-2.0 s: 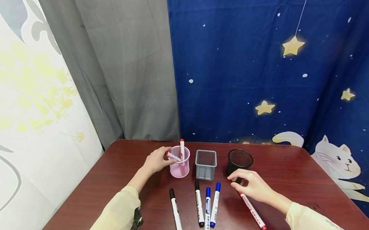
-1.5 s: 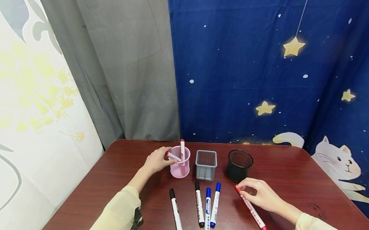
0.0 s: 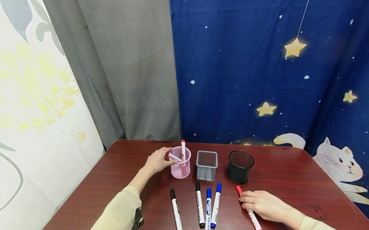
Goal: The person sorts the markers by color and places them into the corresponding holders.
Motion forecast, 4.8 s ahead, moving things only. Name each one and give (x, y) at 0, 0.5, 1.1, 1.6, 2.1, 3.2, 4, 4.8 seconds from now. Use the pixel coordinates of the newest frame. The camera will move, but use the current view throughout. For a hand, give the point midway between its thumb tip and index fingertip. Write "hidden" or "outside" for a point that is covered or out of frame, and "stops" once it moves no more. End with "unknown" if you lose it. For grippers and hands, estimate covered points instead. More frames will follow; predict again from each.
white marker with red cap: (250, 210) (248, 210) (238, 207) (234, 205) (231, 203) (229, 192) (223, 183) (213, 171)
right hand: (242, 210) (242, 210) (234, 205) (229, 205) (227, 204) (223, 197) (218, 189) (208, 178)

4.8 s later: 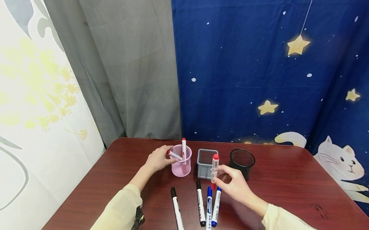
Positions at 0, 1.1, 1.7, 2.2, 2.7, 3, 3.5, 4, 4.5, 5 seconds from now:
white marker with red cap: (214, 171) (204, 160) (199, 153) (193, 148) (189, 144) (186, 142) (186, 139) (184, 137) (183, 139) (182, 142)
right hand: (210, 177) (199, 164) (193, 157) (188, 151) (183, 147) (182, 146) (181, 142) (179, 140) (178, 141) (177, 144)

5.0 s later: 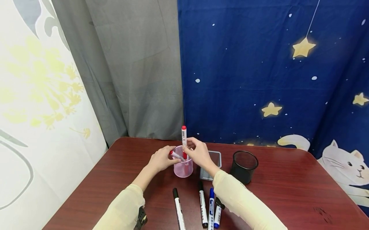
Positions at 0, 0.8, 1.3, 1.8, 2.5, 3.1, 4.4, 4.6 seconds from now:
white marker with red cap: (184, 142) (180, 160) stops
right hand: (180, 145) (189, 144) (204, 145) (214, 150) (217, 159) stops

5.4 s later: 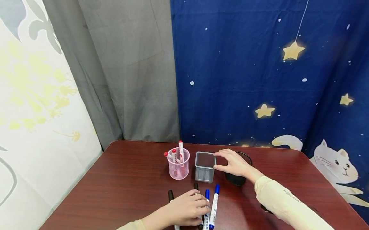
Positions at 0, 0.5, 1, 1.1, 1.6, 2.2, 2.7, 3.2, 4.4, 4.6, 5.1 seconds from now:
white marker with blue cap: (207, 211) (207, 211) (207, 212) (207, 212) (205, 213) hidden hidden (218, 225) (217, 201) (214, 194) (210, 181)
left hand: (203, 218) (205, 218) (202, 218) (203, 218) (204, 221) (212, 227) (215, 229) outside (217, 200) (214, 193) (210, 180)

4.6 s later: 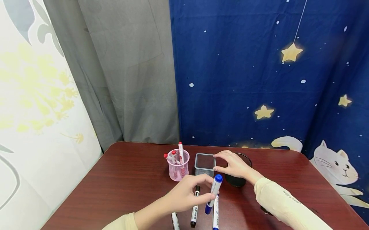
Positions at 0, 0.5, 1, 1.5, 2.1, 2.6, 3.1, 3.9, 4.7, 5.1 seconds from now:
white marker with blue cap: (213, 195) (210, 182) (203, 166) (200, 158) (200, 154) (200, 152) (201, 150) (202, 148) (202, 163) (202, 163)
left hand: (214, 194) (210, 181) (201, 163) (199, 156) (199, 152) (199, 150) (199, 147) (200, 145) (197, 143) (198, 150)

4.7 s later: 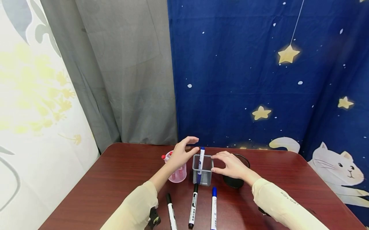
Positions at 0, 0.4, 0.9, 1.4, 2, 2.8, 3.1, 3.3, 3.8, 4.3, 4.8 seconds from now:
white marker with blue cap: (214, 210) (214, 210) (214, 210) (214, 210) (214, 210) (213, 209) (213, 209) (212, 208) (211, 209) (213, 216) (218, 218)
left hand: (195, 144) (196, 151) (205, 173) (209, 196) (210, 214) (210, 218) (210, 220) (210, 219) (211, 221) (214, 225) (219, 223)

